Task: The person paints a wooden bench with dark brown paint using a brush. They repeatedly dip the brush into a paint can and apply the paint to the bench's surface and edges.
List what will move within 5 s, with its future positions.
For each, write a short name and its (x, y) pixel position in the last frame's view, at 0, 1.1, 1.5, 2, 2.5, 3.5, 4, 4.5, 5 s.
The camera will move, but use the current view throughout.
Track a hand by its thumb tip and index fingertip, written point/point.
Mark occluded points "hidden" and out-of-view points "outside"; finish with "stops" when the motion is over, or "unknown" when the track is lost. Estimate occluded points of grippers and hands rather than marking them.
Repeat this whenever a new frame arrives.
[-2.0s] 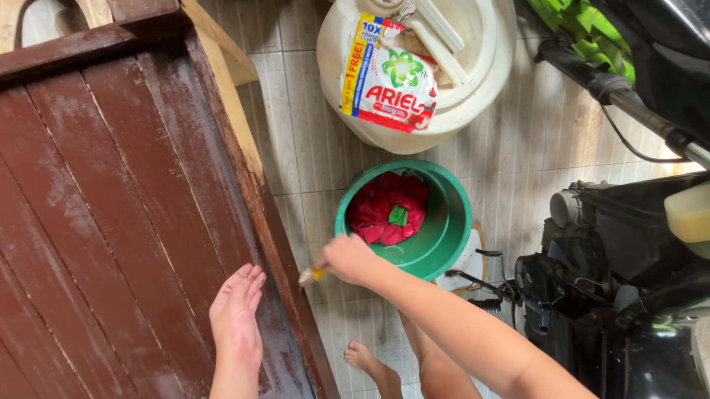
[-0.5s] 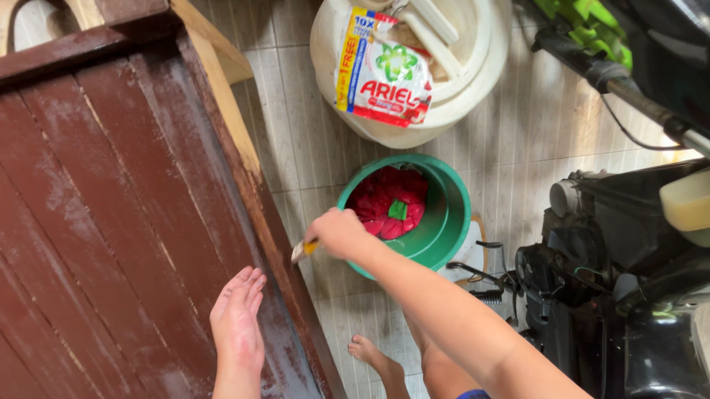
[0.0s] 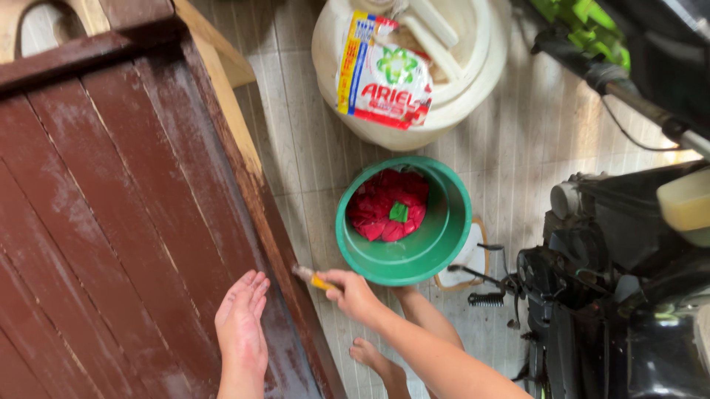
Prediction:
paintbrush with yellow handle: (319, 282) (350, 337) outside outside outside outside outside outside outside
left hand: (245, 283)/(252, 274) (243, 375)/(251, 350) outside outside outside outside outside outside outside
right hand: (329, 294)/(319, 275) (348, 336)/(341, 325) outside outside outside outside outside outside outside

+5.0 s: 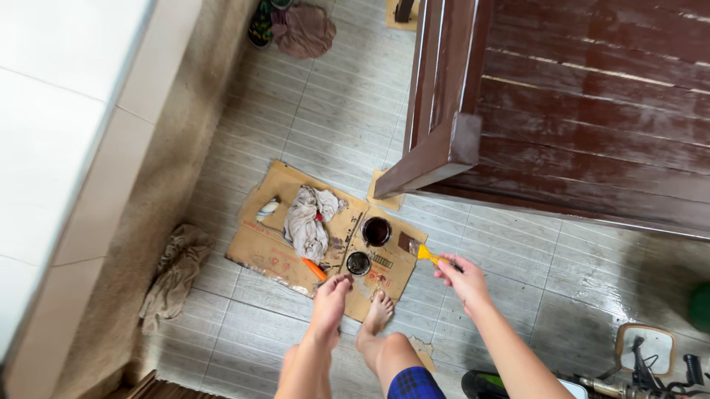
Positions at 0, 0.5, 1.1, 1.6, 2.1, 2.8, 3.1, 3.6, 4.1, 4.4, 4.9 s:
paintbrush with yellow handle: (425, 253) (399, 236) (393, 240) (393, 238) (397, 240) (402, 240) (405, 243) (408, 244) (410, 243) (414, 244) (391, 244)
left hand: (346, 282)/(353, 277) (360, 233)/(362, 232) (370, 226)/(372, 222) (372, 235)/(375, 233) stops
right hand: (442, 262)/(439, 256) (408, 241)/(410, 237) (397, 242)/(400, 238) (393, 242)/(398, 235) (399, 240)/(403, 237) (407, 237)/(410, 236) (409, 239)/(413, 238) (415, 239)/(418, 239) (416, 240)/(419, 239) (420, 241)/(422, 240) (397, 243)/(400, 240)

